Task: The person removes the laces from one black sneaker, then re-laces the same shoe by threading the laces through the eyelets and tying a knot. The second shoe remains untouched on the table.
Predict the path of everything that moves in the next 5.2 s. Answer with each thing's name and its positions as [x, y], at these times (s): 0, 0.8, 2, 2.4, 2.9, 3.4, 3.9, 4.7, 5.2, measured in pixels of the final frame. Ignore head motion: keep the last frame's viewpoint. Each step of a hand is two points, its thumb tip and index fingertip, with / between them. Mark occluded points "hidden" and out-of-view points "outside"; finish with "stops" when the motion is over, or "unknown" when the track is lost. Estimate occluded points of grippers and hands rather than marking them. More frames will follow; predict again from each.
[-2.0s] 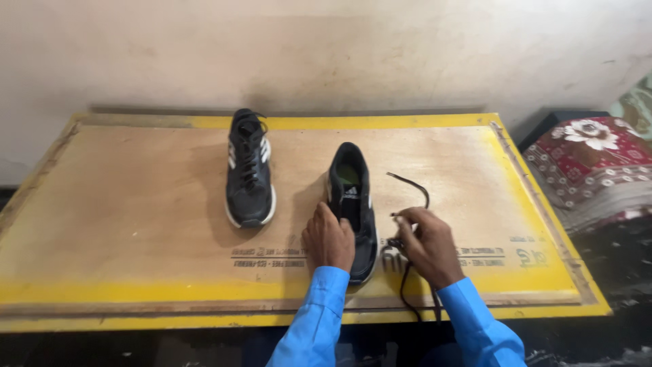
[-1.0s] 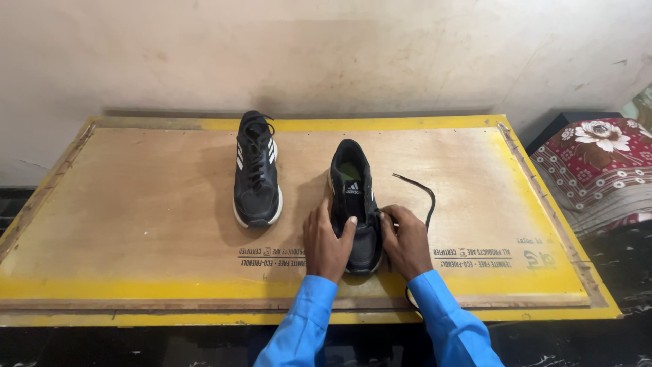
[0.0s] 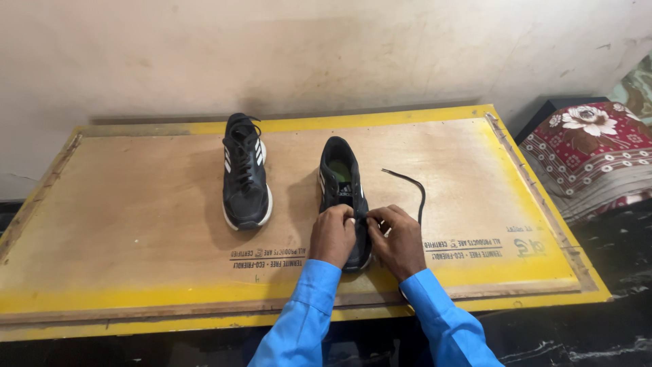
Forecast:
loose black shoelace: [419, 229] [415, 236] [413, 235] [412, 237] [412, 236] [412, 236] [410, 238] [406, 238] [412, 237]
right hand: [369, 221]/[368, 215] [360, 224]/[365, 220] [360, 224]/[358, 219] [357, 224]/[357, 221] [356, 226]/[357, 223] [357, 225]/[357, 216] [362, 232]/[347, 208] [356, 223]/[355, 211] [354, 223]/[360, 216]

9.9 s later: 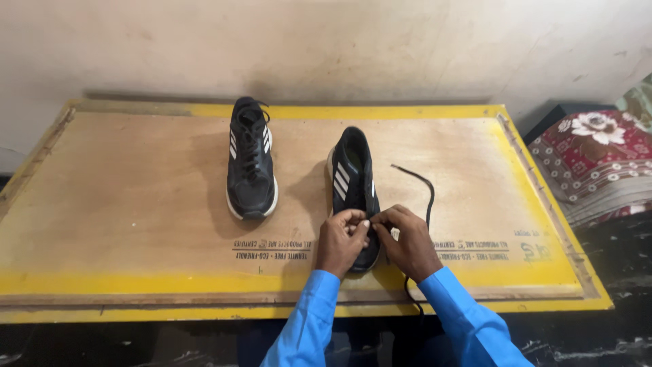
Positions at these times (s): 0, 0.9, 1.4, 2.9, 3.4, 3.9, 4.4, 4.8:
left hand: [366, 220]/[366, 216] [386, 231]/[387, 219] [388, 223]/[378, 235] [374, 218]/[371, 212] [369, 220]/[369, 214] stops
right hand: [375, 224]/[373, 218] [388, 227]/[386, 228] [392, 227]/[396, 234] [382, 218]/[387, 214] [375, 219]/[379, 216] stops

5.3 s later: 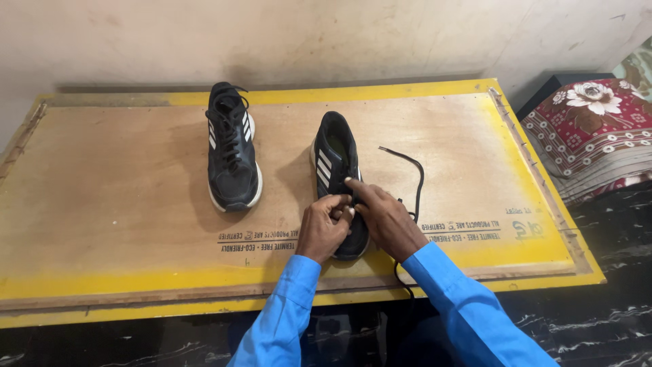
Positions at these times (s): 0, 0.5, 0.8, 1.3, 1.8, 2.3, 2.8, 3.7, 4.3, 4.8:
unlaced black sneaker with white stripes: [338, 185] [339, 184] [339, 183] [338, 184] [337, 183] [336, 183] [338, 185] [337, 187] [343, 188] [357, 183]
loose black shoelace: [416, 217] [415, 217] [415, 217] [415, 215] [414, 214] [412, 213] [414, 216] [414, 220] [421, 222] [429, 223]
left hand: [352, 209]/[352, 199] [350, 209]/[351, 203] [350, 210]/[349, 202] [352, 210]/[351, 204] [352, 210]/[353, 203] [351, 208]/[352, 204] [351, 210]/[352, 205] [350, 212]/[350, 207] [353, 212]/[353, 209] [359, 235]/[364, 207]
right hand: [360, 207]/[352, 180] [365, 211]/[356, 198] [360, 207]/[356, 198] [362, 209]/[356, 205] [363, 212]/[349, 194] [359, 214]/[354, 204] [358, 207]/[355, 203] [358, 208]/[355, 205] [366, 213]/[366, 205] [376, 224]/[374, 222]

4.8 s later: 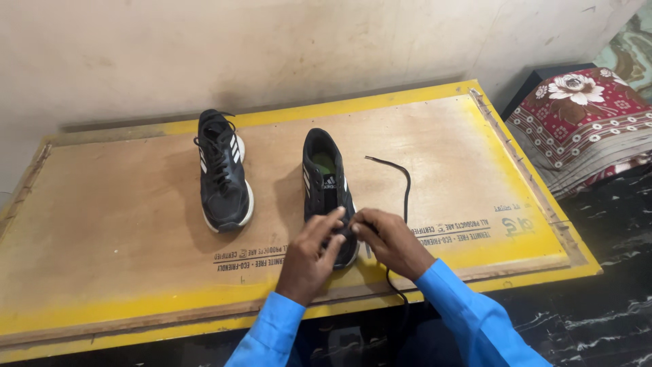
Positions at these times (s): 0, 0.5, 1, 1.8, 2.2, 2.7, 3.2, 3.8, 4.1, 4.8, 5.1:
loose black shoelace: [405, 223] [404, 218] [403, 216] [401, 219] [403, 217] [402, 217] [405, 240] [412, 233] [412, 232] stops
left hand: [339, 239]/[342, 212] [351, 249]/[351, 233] [348, 234]/[341, 233] [344, 237]/[342, 236] [344, 240]/[342, 223] [363, 149]/[361, 170] [349, 208]/[341, 194] [343, 218]/[340, 209] stops
right hand: [355, 228]/[354, 226] [352, 241]/[356, 248] [354, 235]/[350, 225] [350, 227]/[361, 247] [352, 225]/[361, 244] [371, 159]/[370, 151] [381, 181]/[379, 177] [352, 209]/[355, 205] [350, 212]/[352, 208] [350, 214]/[354, 206] [350, 214]/[358, 202]

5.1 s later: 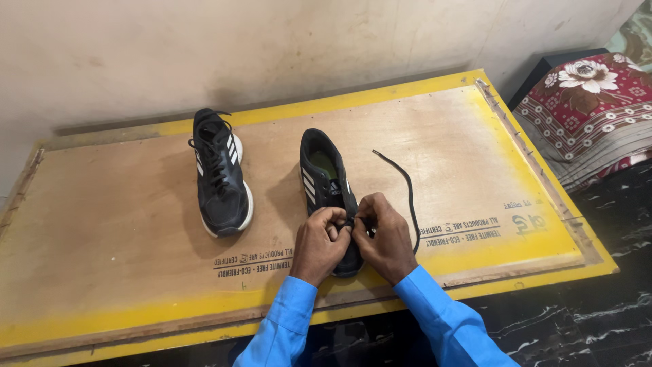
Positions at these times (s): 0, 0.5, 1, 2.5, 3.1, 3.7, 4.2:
loose black shoelace: [418, 238] [418, 238] [417, 236] [409, 252] [408, 255] [406, 256] [411, 245]
right hand: [356, 222]/[364, 209] [355, 223]/[358, 202] [354, 223]/[354, 207] [353, 222]/[350, 217] [356, 224]/[348, 219] [352, 229]/[346, 220] [356, 225]/[355, 216]

